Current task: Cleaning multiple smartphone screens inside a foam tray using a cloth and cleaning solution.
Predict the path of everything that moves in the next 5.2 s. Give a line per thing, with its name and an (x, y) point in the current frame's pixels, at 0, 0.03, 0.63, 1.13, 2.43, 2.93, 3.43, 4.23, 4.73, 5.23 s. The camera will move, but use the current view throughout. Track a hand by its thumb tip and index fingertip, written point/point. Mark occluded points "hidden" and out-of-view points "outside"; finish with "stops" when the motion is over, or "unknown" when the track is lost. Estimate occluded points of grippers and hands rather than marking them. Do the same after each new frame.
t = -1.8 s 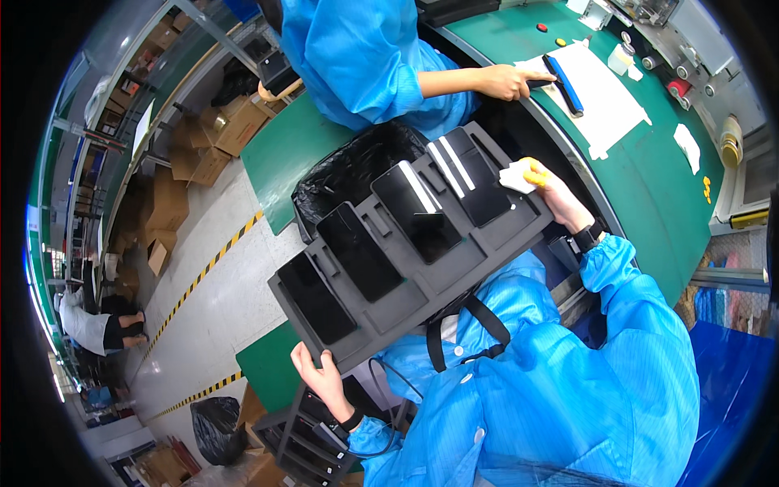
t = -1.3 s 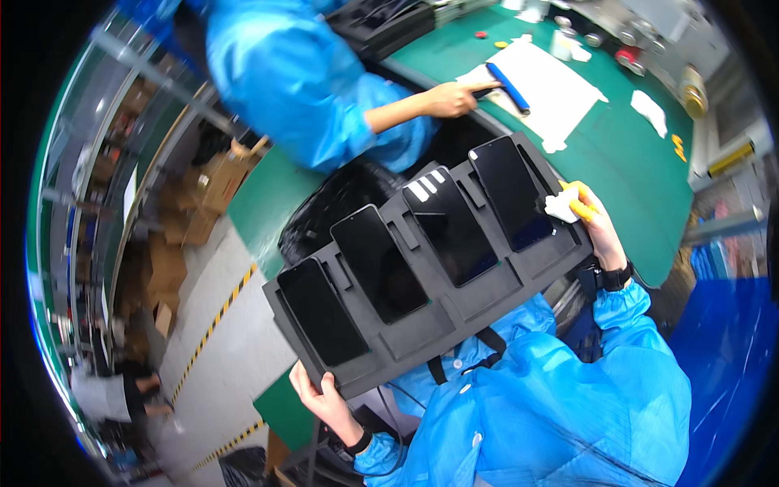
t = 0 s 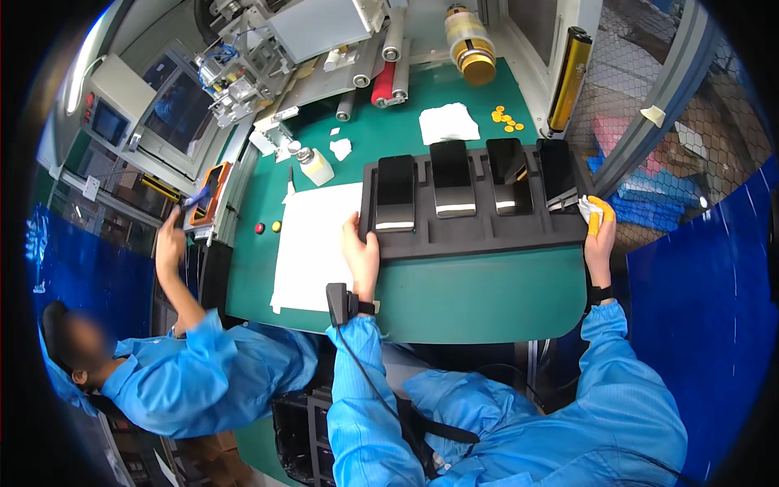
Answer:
white cleaning cloth: (588, 208) (587, 206) (476, 249) (371, 360) (378, 385) (387, 379) (381, 369) (309, 139) (309, 146) (361, 246)
left hand: (367, 237)/(355, 214) (367, 233)/(356, 211) (376, 255)/(373, 244) (368, 368)/(362, 354) (364, 386)/(354, 376) (379, 405)/(370, 405) (388, 385)/(384, 388) (380, 423)/(378, 426) (379, 423)/(378, 424) (378, 453)/(377, 452)
right hand: (596, 214)/(594, 202) (595, 211)/(592, 199) (488, 237)/(482, 224) (383, 336)/(372, 322) (382, 371)/(378, 367) (386, 358)/(380, 357) (386, 349)/(379, 347) (313, 133)/(309, 128) (326, 150)/(318, 147) (349, 223)/(347, 226)

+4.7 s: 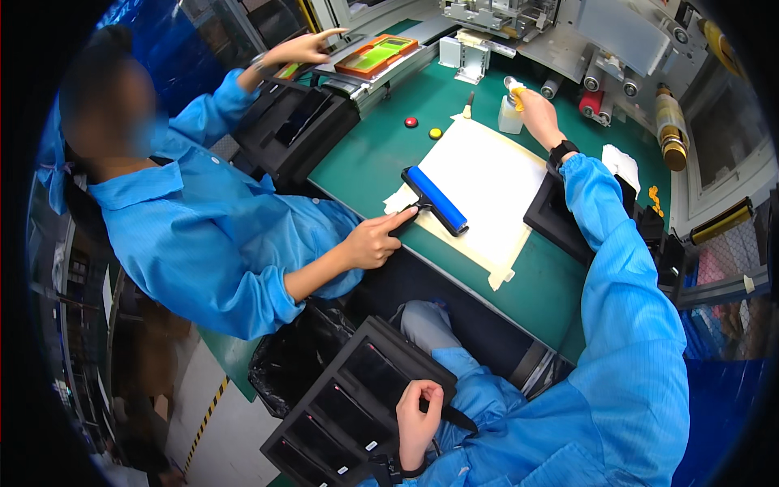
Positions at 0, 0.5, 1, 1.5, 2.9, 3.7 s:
white cleaning cloth: (515, 93) (537, 215) (530, 288) stops
black foam tray of phone screens: (355, 412) (355, 412) (341, 424) stops
black phone screen: (349, 416) (349, 416) (349, 416) (344, 411) (334, 408) (334, 408)
black phone screen: (320, 447) (320, 447) (320, 447) (320, 447) (300, 437) (302, 437)
black phone screen: (296, 466) (296, 466) (296, 466) (296, 466) (283, 455) (280, 454)
left hand: (440, 389)/(436, 390) (420, 421)/(417, 419) (370, 425)/(348, 430) (365, 398)/(324, 403) (289, 445)/(270, 447) (281, 466)/(275, 463)
right hand: (523, 107)/(516, 99) (537, 189)/(528, 188) (422, 385)/(418, 351) (390, 385)/(392, 342) (311, 432)/(304, 409) (300, 477)/(291, 476)

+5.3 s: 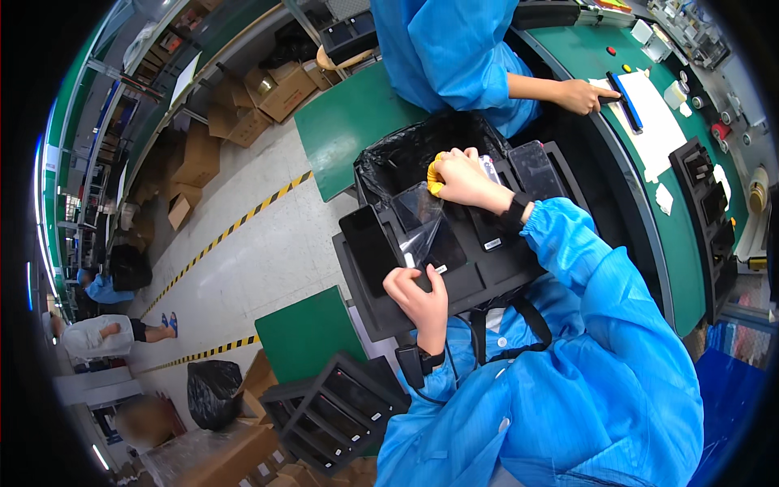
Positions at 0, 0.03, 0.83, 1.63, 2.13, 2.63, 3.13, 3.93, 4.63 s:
clear protective films: (420, 225) (423, 225) (421, 212) (477, 194) (479, 198) (538, 194) (530, 180) (563, 271) hidden
left hand: (432, 267)/(413, 261) (430, 267)/(406, 260) (449, 263)/(444, 242) (491, 237)/(494, 221) (490, 244)/(488, 222) (516, 236)/(520, 222) (542, 230)/(547, 205) (549, 276)/(550, 256) (443, 156)/(440, 144)
right hand: (437, 190)/(437, 182) (436, 190)/(436, 181) (430, 192)/(427, 182) (490, 167)/(491, 159) (488, 193)/(482, 182) (557, 174)/(555, 170) (539, 155)/(539, 151) (593, 292)/(584, 276) (661, 205)/(666, 198)

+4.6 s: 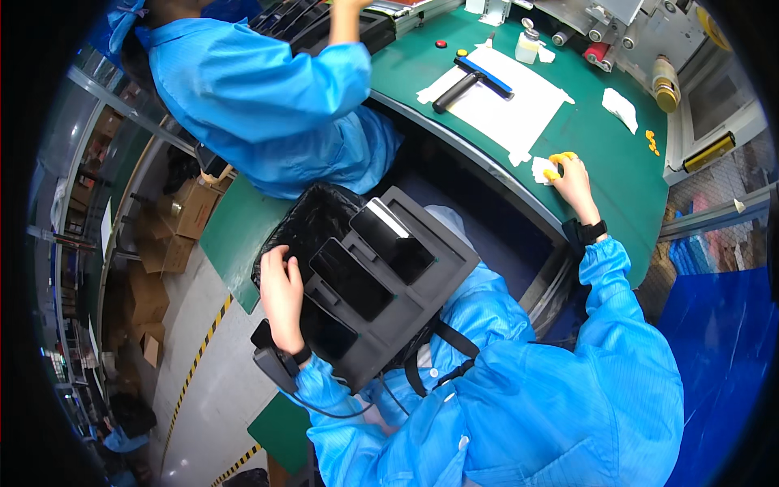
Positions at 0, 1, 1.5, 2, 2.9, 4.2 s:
white cleaning cloth: (544, 170) (360, 218) (362, 224) (422, 277) (396, 264) (311, 260)
black foam tray of phone screens: (365, 292) (366, 313) stops
left hand: (291, 259)/(285, 250) (436, 322)/(433, 304) (436, 321)/(431, 303) (435, 320)/(431, 304) (436, 318)/(433, 301) (415, 343)/(406, 337)
right hand: (550, 171)/(553, 161) (384, 223)/(364, 219) (388, 215)/(366, 209) (449, 270)/(428, 271) (426, 274)/(409, 274) (339, 260)/(320, 259)

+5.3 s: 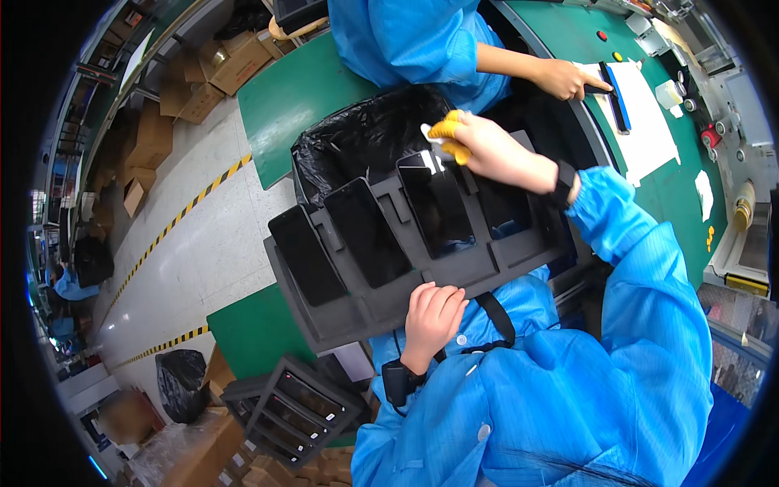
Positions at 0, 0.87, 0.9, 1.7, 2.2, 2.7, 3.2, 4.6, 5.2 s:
white cleaning cloth: (432, 134) (348, 235) (356, 251) (369, 223) (373, 263) (332, 269) (305, 279) (288, 186) (327, 181)
right hand: (447, 153)/(434, 139) (371, 250)/(359, 242) (381, 270)/(367, 262) (385, 218)/(369, 210) (396, 260)/(377, 253) (358, 278)/(343, 274) (329, 287)/(305, 279) (305, 191)/(299, 184) (338, 169)/(335, 156)

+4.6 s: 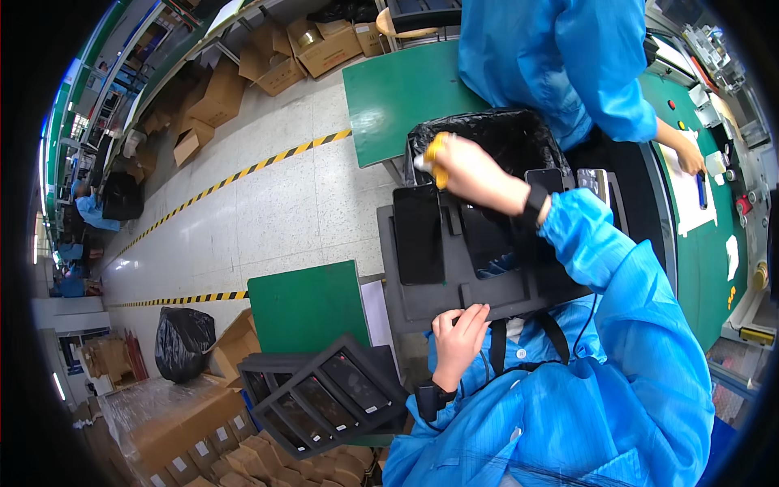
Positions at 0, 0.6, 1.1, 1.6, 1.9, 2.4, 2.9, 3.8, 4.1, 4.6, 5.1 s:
white cleaning cloth: (422, 162) (477, 166) (620, 235) (697, 308) (704, 365) (702, 359) (712, 366) hidden hidden hidden hidden
black foam tray of phone screens: (499, 253) (498, 252) (516, 242) (646, 264) (706, 295) (711, 291) (722, 290) stops
black phone screen: (594, 192) (594, 192) (598, 213) (706, 277) (725, 338) (720, 337) (731, 335) (720, 339) stops
black phone screen: (545, 201) (545, 201) (551, 215) (681, 253) (726, 306) (723, 306) (734, 305) (727, 305) stops
black phone screen: (491, 234) (491, 234) (484, 225) (638, 229) (714, 265) (720, 268) (731, 272) stops
black phone screen: (419, 234) (419, 234) (412, 234) (578, 192) (709, 213) (720, 229) (730, 237) stops
black foam tray of phone screens: hidden hidden hidden hidden (626, 280) (626, 280) (626, 280) (513, 243) stops
black phone screen: hidden hidden hidden hidden hidden hidden hidden (547, 236) (548, 212) (553, 216) (553, 216)
left hand: (487, 322)/(486, 309) (477, 328)/(477, 310) (390, 304)/(376, 272) (485, 265)/(482, 208) (669, 212)/(681, 190) (693, 210)/(700, 197) (707, 236)/(717, 225) (557, 231)/(524, 197) (558, 207)/(526, 182) (448, 272)/(403, 262) (457, 263)/(431, 246)
right hand: (438, 172)/(434, 164) (492, 159)/(489, 147) (628, 234)/(621, 223) (702, 313)/(702, 303) (708, 370)/(710, 362) (704, 364)/(706, 362) (714, 372)/(716, 368) (577, 223)/(598, 207) (566, 228)/(593, 193) (514, 237)/(535, 205) (473, 248)/(505, 213)

